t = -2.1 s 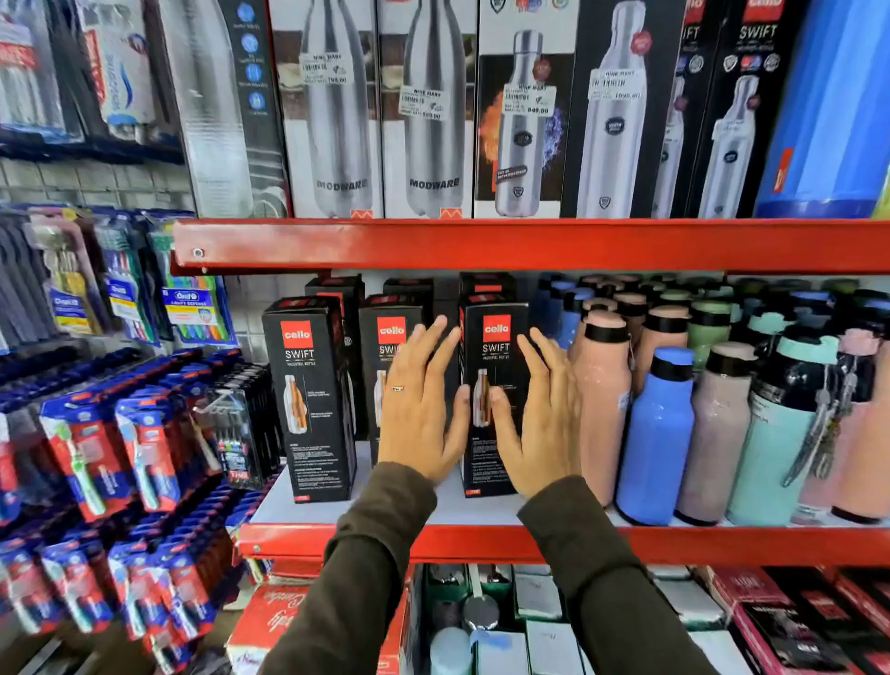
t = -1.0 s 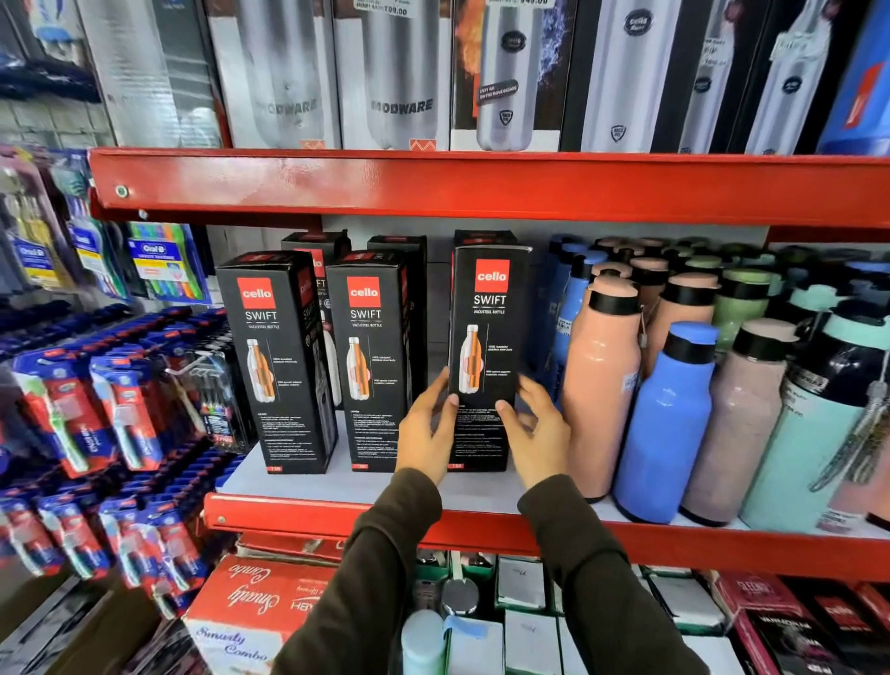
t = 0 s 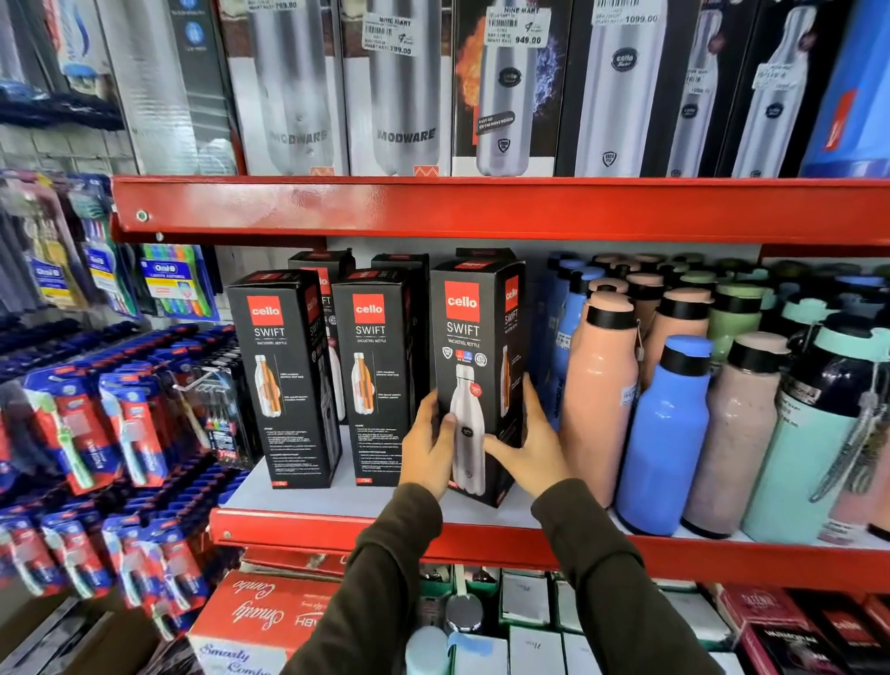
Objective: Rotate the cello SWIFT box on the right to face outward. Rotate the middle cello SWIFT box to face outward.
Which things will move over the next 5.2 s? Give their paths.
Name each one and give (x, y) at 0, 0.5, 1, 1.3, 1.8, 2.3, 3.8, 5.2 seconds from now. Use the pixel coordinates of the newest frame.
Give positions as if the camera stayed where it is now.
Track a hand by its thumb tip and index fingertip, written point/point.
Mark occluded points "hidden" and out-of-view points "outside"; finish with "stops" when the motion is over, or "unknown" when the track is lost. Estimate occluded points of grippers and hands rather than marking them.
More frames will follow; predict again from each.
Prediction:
left hand: (449, 416)/(437, 392) (456, 429)/(450, 395) (458, 429)/(453, 396) (461, 430)/(454, 399) (429, 434)/(437, 411) (346, 428)/(328, 394) (338, 426)/(330, 394) (354, 438)/(349, 411)
right hand: (478, 440)/(513, 369) (498, 437)/(509, 377) (506, 441)/(512, 382) (508, 442)/(515, 385) (502, 454)/(513, 420) (405, 445)/(419, 406) (354, 443)/(413, 381) (405, 446)/(418, 395)

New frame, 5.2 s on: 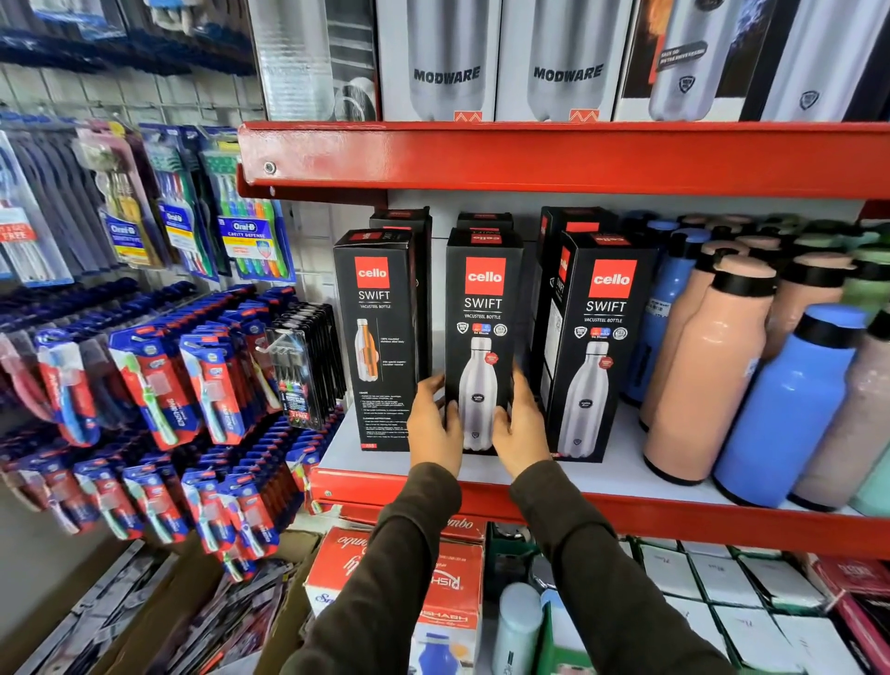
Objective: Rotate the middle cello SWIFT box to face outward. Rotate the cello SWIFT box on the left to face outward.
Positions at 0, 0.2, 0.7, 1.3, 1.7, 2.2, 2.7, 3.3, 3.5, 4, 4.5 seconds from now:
black cello SWIFT bottle box: (380, 340) (380, 340) (380, 340) (390, 340) (383, 330) (376, 331) (368, 341) (379, 339) (380, 338) (375, 351) (367, 354)
left hand: (451, 404)/(443, 377) (451, 404)/(441, 377) (403, 395)/(399, 372) (363, 391)/(357, 369) (338, 372)/(348, 358) (297, 370)/(340, 364) (336, 383)/(342, 366) (345, 387)/(346, 369) (345, 390)/(347, 372) (336, 408)/(337, 388) (332, 419)/(327, 397)
right hand: (501, 413)/(514, 362) (501, 413)/(515, 364) (468, 408)/(463, 381) (406, 396)/(417, 373) (402, 385)/(415, 364) (346, 398)/(391, 358) (368, 403)/(410, 351) (399, 404)/(411, 361) (397, 397)/(408, 369) (393, 411)/(407, 387) (388, 421)/(402, 394)

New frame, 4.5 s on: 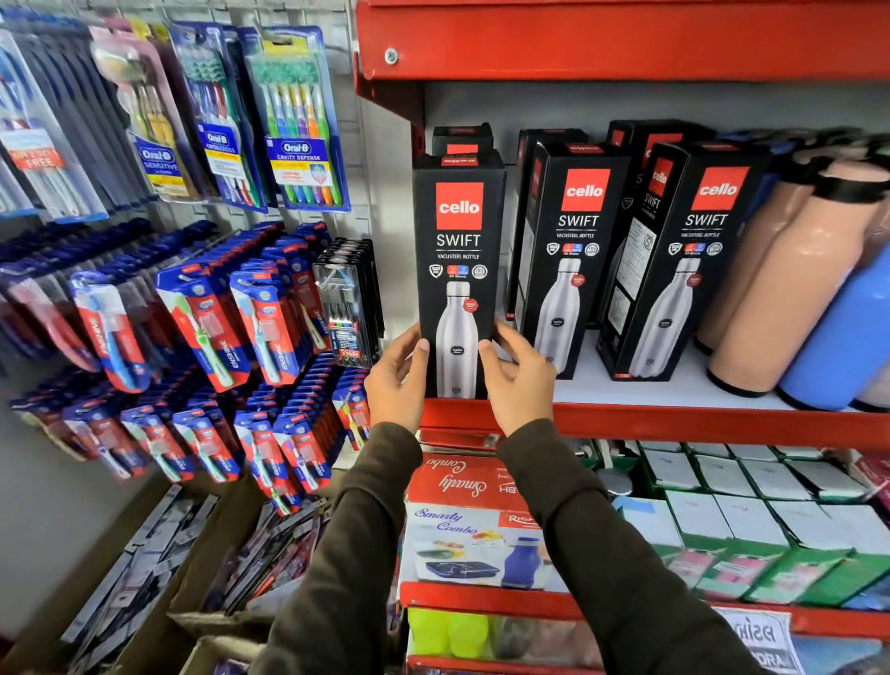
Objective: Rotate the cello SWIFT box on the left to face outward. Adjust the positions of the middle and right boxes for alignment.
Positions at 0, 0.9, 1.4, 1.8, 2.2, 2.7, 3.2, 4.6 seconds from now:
black cello SWIFT bottle box: (680, 262) (680, 262) (680, 262) (680, 262) (680, 262) (680, 262) (673, 264) (701, 288)
black cello SWIFT bottle box: (570, 260) (567, 263) (567, 267) (574, 278) (579, 280) stops
left hand: (426, 345)/(421, 324) (531, 314)/(511, 290) (532, 310)/(523, 299) (538, 327)/(525, 315) (544, 335)/(530, 322) (608, 327)/(604, 298) (653, 318)/(628, 301) (669, 354)/(641, 333)
right hand: (485, 345)/(493, 318) (588, 312)/(596, 295) (587, 317)/(591, 302) (595, 335)/(598, 319) (602, 344)/(605, 325) (696, 330)/(700, 305) (696, 320)/(695, 304) (733, 353)/(728, 336)

